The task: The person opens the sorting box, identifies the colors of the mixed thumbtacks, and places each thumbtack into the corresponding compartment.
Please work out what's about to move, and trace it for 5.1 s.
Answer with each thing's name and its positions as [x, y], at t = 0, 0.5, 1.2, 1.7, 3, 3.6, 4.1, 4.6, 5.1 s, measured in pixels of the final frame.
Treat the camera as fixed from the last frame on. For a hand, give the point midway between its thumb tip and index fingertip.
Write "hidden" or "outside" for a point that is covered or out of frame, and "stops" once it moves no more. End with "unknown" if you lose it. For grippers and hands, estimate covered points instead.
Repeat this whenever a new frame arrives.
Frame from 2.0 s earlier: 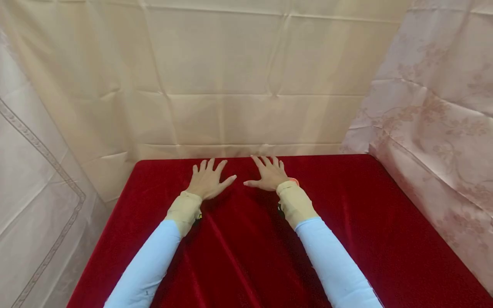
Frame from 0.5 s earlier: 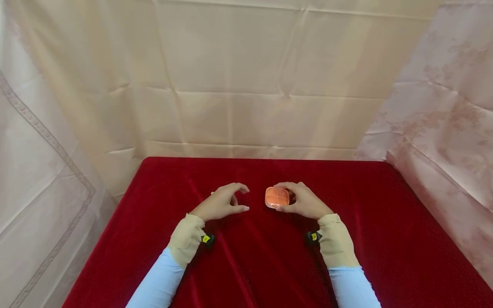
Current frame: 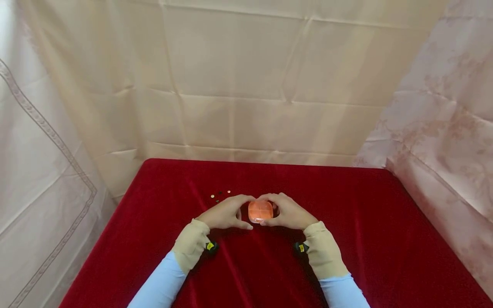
orange sorting box with clear lid: [260, 211] [256, 216] [255, 220] [255, 221] [255, 218] stops
left hand: [255, 214] [256, 217] [254, 219] [255, 216] [227, 200] [219, 200] [217, 199] [217, 197] [215, 200]
right hand: [260, 213] [258, 221] [259, 222] [261, 214] [267, 223] stops

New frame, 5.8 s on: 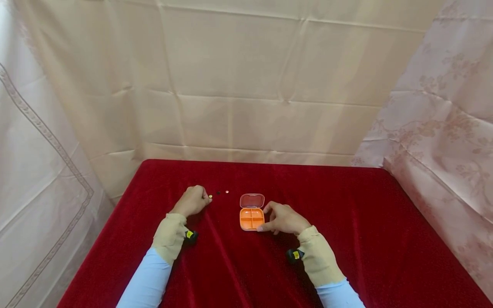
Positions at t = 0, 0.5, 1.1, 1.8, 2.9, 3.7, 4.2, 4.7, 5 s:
orange sorting box with clear lid: [252, 216] [251, 216] [251, 214] [262, 210] [258, 209] stops
white thumbtack: [210, 200] [218, 197] [221, 196] [220, 196] [228, 199] [223, 193] [222, 190] stops
left hand: [209, 202] [217, 198] [220, 198] [220, 197] [228, 200] [224, 194] stops

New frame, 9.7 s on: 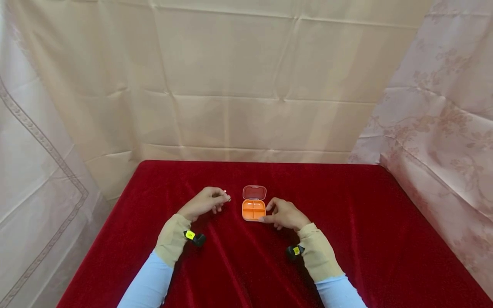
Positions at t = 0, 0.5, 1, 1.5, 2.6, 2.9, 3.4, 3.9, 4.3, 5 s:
white thumbtack: [229, 198] [226, 196] [226, 196] [228, 197] [235, 202] [235, 203] [238, 205] [240, 207] [241, 207] [246, 208]
left hand: [229, 200] [227, 197] [227, 197] [228, 199] [236, 204] [236, 204] [238, 207] [241, 208] [242, 208] [247, 209]

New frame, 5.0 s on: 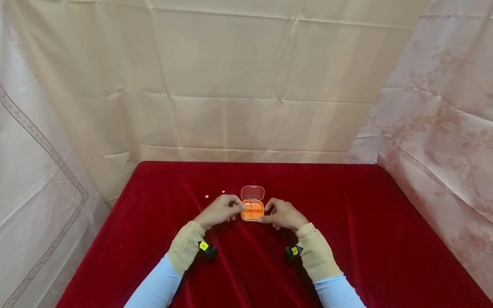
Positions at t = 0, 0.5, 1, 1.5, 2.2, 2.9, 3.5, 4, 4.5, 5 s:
white thumbtack: [244, 208] [245, 209] [247, 212] [247, 213] [248, 214] stops
yellow thumbtack: [206, 196] [206, 196] [206, 196] [206, 196] [206, 196] [206, 196] [207, 195] [208, 195] [207, 195] [214, 189]
left hand: [245, 209] [246, 210] [247, 211] [248, 212] [248, 214] [247, 216] [216, 196] [208, 195] [207, 195] [215, 189]

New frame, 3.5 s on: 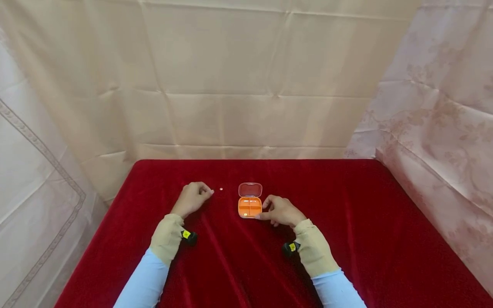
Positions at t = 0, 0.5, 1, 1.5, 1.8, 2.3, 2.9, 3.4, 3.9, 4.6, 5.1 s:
yellow thumbtack: [205, 193] [206, 193] [205, 193] [211, 186] [214, 189] [216, 188] [217, 189] [218, 188] [218, 189] [223, 192] [226, 193]
left hand: [214, 194] [206, 193] [205, 193] [212, 187] [215, 189] [216, 190] [218, 190] [219, 189] [219, 190] [224, 193] [227, 194]

